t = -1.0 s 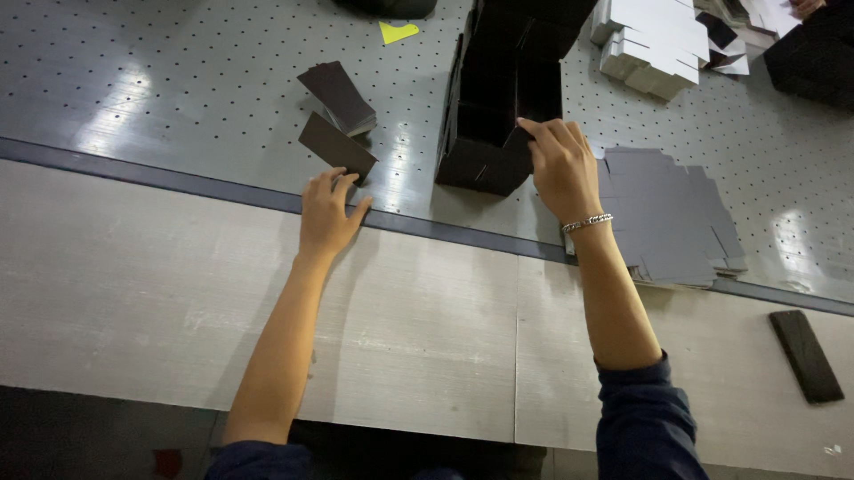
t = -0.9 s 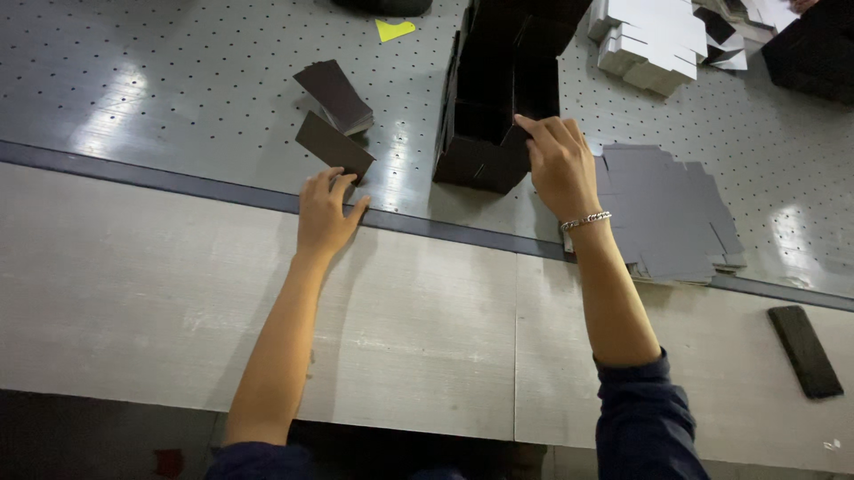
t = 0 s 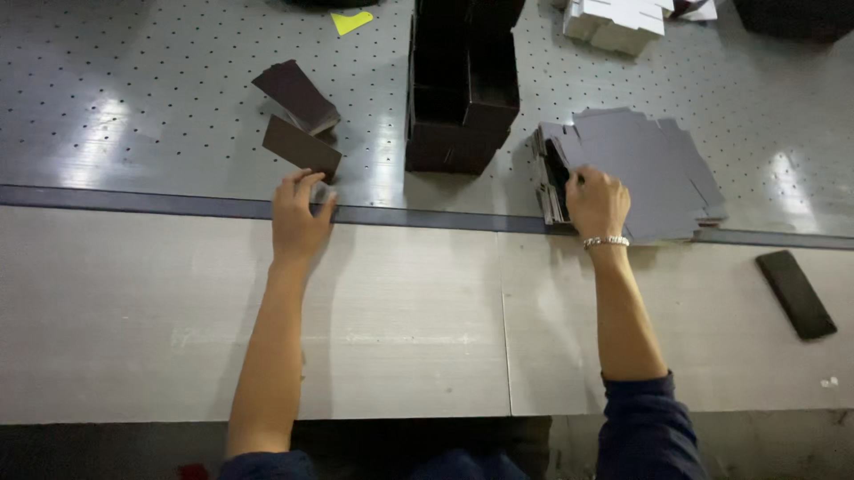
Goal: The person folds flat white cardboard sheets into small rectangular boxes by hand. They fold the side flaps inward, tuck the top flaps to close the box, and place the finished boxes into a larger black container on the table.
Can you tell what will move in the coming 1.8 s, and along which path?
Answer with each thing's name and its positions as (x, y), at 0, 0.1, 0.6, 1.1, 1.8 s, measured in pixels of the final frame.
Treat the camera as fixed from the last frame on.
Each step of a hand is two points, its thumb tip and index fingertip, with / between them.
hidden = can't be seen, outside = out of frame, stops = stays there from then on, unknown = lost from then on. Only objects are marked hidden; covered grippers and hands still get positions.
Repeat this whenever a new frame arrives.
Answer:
flat cardboard box blank, white on one side and dark gray on the other: (640, 171) (640, 169) (620, 256) (490, 307) (462, 288)
left hand: (334, 196)/(322, 177) (331, 194)/(319, 177) (505, 280)/(556, 283) (453, 350)/(485, 345) (417, 310)/(423, 300)
right hand: (571, 178)/(573, 177) (588, 165)/(587, 171) (761, 312)/(739, 303) (533, 377)/(530, 328) (501, 320)/(510, 322)

